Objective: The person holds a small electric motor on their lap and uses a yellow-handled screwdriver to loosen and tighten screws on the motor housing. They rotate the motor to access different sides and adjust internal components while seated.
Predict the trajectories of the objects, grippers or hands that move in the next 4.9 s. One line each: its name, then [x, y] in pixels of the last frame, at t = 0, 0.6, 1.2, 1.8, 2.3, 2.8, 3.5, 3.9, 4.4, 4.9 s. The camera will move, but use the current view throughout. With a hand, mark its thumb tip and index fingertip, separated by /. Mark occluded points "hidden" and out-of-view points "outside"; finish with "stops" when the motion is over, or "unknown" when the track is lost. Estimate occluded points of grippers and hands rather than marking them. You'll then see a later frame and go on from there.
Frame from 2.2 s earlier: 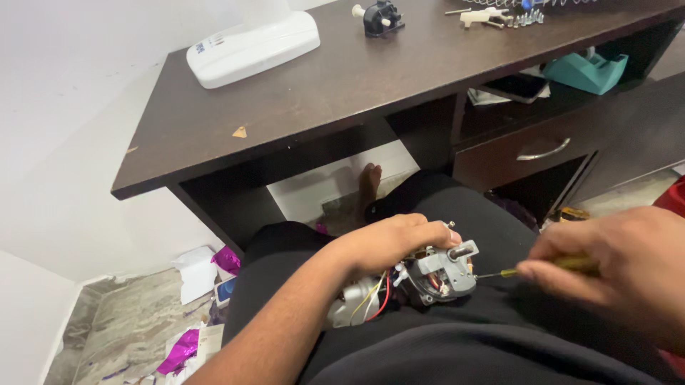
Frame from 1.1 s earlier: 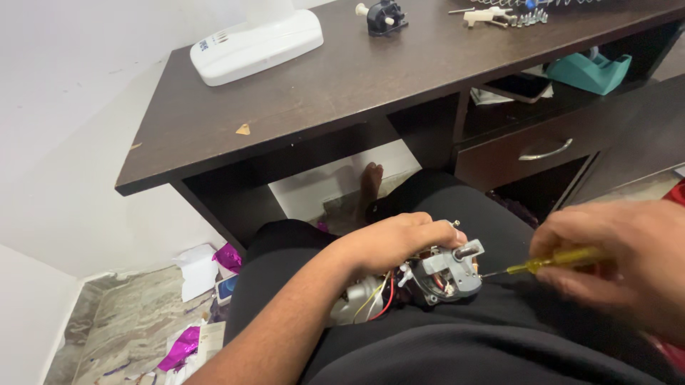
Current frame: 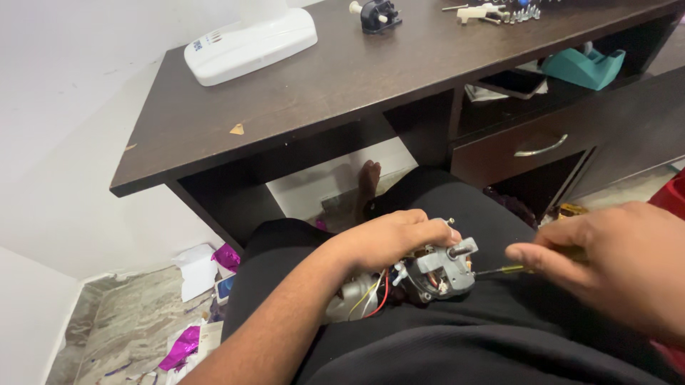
grey electric motor with wires and white bracket: [426, 271] [425, 273] [428, 272] [431, 270] [433, 270] [441, 272] [438, 268] [439, 268] [437, 268] [437, 254]
yellow-handled screwdriver: [535, 264] [535, 267] [541, 267] [542, 264] [546, 280] [545, 289] [543, 280] [546, 280] [531, 283] [537, 277]
left hand: [456, 234]/[440, 250] [454, 239]/[431, 252] [454, 237]/[431, 248] [456, 237]/[431, 247] [460, 240]/[427, 248] [469, 253]/[434, 239] [467, 246]/[431, 243] [468, 245]/[432, 240] [468, 251]/[431, 236] [464, 253]/[429, 228]
right hand: [518, 263]/[548, 269] [522, 263]/[542, 276] [525, 276]/[537, 265] [539, 285]/[537, 262] [546, 291]/[554, 266] [554, 287]/[569, 305] [536, 270]/[542, 265] [546, 294]/[538, 269] [536, 272]/[558, 302] [535, 287]/[527, 266]

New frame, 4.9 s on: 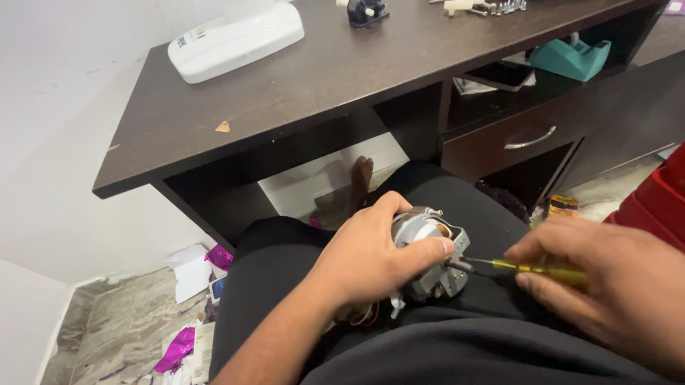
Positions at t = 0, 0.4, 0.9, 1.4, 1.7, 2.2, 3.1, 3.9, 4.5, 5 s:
grey electric motor with wires and white bracket: [425, 248] [403, 214] [395, 225] [401, 227] [407, 234] [411, 238] [408, 237] [404, 240] [400, 236] [398, 234]
yellow-handled screwdriver: [527, 268] [508, 213] [490, 214] [493, 223] [501, 229] [507, 240] [508, 234] [495, 240] [480, 227] [477, 215]
left hand: [451, 247]/[418, 222] [426, 216]/[385, 181] [418, 249]/[372, 186] [433, 263]/[381, 186] [435, 270]/[387, 204] [440, 277]/[390, 203] [434, 277]/[379, 197] [430, 274]/[377, 195] [426, 270]/[371, 200] [423, 258]/[369, 198]
right hand: [525, 279]/[517, 258] [515, 199]/[510, 213] [482, 221]/[474, 197] [499, 215]/[510, 248] [493, 236]/[492, 214] [511, 254]/[516, 245] [515, 249]/[522, 234] [498, 224]/[503, 241] [491, 238]/[493, 245] [491, 214]/[495, 226]

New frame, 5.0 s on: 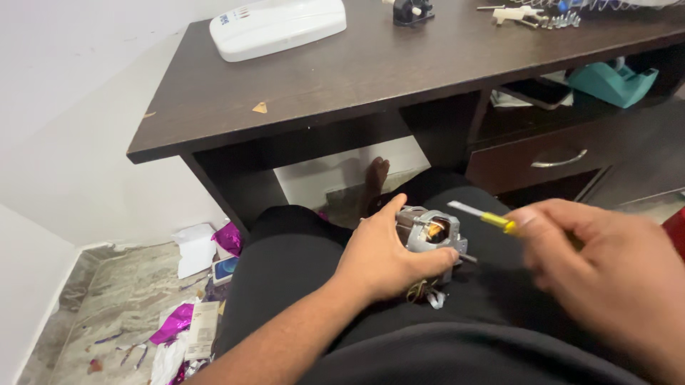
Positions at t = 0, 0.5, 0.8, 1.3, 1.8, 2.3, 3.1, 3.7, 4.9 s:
yellow-handled screwdriver: [507, 225] [502, 233] [487, 230] [497, 230] [498, 227] [506, 228] [513, 235] [517, 239] [524, 243]
left hand: [452, 261]/[396, 196] [450, 258]/[398, 200] [451, 260]/[398, 200] [469, 260]/[408, 224] [445, 258]/[396, 196] [432, 262]/[418, 226] [434, 260]/[416, 231] [437, 265]/[416, 227] [444, 269]/[419, 225]
right hand: [524, 225]/[525, 238] [487, 245]/[492, 220] [498, 226]/[507, 232] [519, 237]/[531, 235] [526, 238]/[536, 237] [536, 239]/[543, 235] [522, 244]/[536, 216] [523, 245]/[531, 229] [552, 244]/[547, 252]

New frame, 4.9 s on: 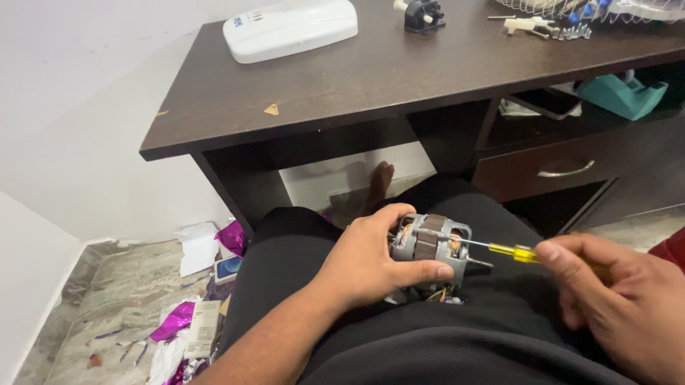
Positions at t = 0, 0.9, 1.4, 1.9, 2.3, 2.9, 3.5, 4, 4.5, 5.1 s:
grey electric motor with wires and white bracket: [428, 246] [427, 247] [427, 248] [429, 248] [429, 247] [430, 247] [448, 255] [458, 253] [479, 253] [478, 254]
yellow-handled screwdriver: [527, 253] [523, 257] [525, 253] [525, 250] [526, 254] [526, 249] [546, 267] [562, 253] [534, 205] [504, 216]
left hand: [446, 276]/[423, 231] [445, 277]/[421, 232] [445, 279]/[421, 235] [447, 279]/[422, 234] [448, 277]/[421, 231] [450, 277]/[423, 231] [474, 298]/[422, 245] [466, 303]/[419, 226] [496, 302]/[447, 218] [454, 302]/[455, 216]
right hand: [554, 256]/[549, 263] [537, 267]/[541, 260] [537, 258]/[540, 248] [541, 258]/[550, 246] [548, 264]/[550, 251] [540, 260]/[548, 251] [561, 262]/[558, 279] [567, 257]/[577, 258] [509, 243]/[506, 219] [474, 260]/[488, 254]

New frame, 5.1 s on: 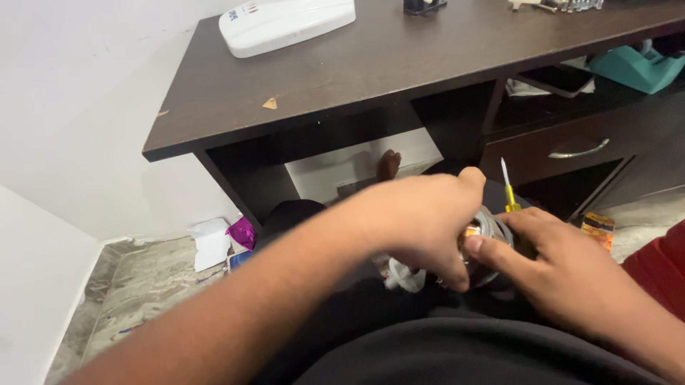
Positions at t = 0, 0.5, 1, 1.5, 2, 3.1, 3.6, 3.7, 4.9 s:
grey electric motor with wires and white bracket: [484, 241] [480, 240] [504, 240] [509, 241] [465, 223] [396, 195] [397, 195] [402, 198] [396, 194]
yellow-handled screwdriver: [511, 200] [523, 196] [575, 203] [573, 204] [600, 194] [481, 170] [485, 178] [495, 187] [488, 182]
left hand: [459, 290]/[458, 203] [506, 273]/[495, 200] [538, 242]/[494, 214] [568, 249]/[535, 254] [462, 170]/[477, 204] [371, 140]/[450, 166] [371, 140]/[442, 165] [376, 145]/[433, 171] [376, 146]/[408, 182]
right hand: [480, 246]/[496, 240] [511, 247]/[498, 225] [501, 263]/[528, 243] [498, 274]/[513, 237] [564, 217]/[550, 189] [472, 187]/[468, 154] [502, 176]/[501, 179] [511, 187]/[520, 196] [495, 185]/[498, 181]

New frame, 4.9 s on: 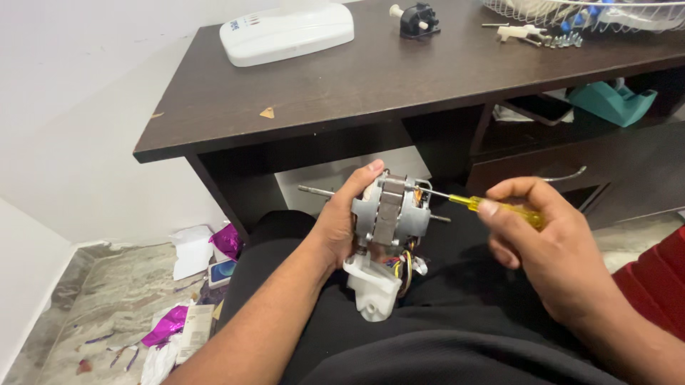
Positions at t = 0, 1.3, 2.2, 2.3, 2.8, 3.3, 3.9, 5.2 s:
grey electric motor with wires and white bracket: [390, 211] [398, 216] [402, 221] stops
yellow-handled screwdriver: [477, 204] [482, 211] [486, 219] [485, 216] [490, 219] [489, 206] [491, 215] [488, 217]
left hand: [373, 164]/[402, 199] [384, 172]/[404, 208] [390, 175]/[406, 207] [387, 175]/[405, 209] [394, 175]/[407, 213] [391, 173]/[411, 202] [393, 174]/[409, 207] [393, 175]/[415, 204]
right hand: [483, 208]/[486, 204] [495, 219]/[490, 219] [501, 212]/[507, 240] [490, 223]/[496, 215] [506, 213]/[510, 240] [503, 210]/[496, 213] [495, 220]/[492, 220] [498, 214]/[502, 234]

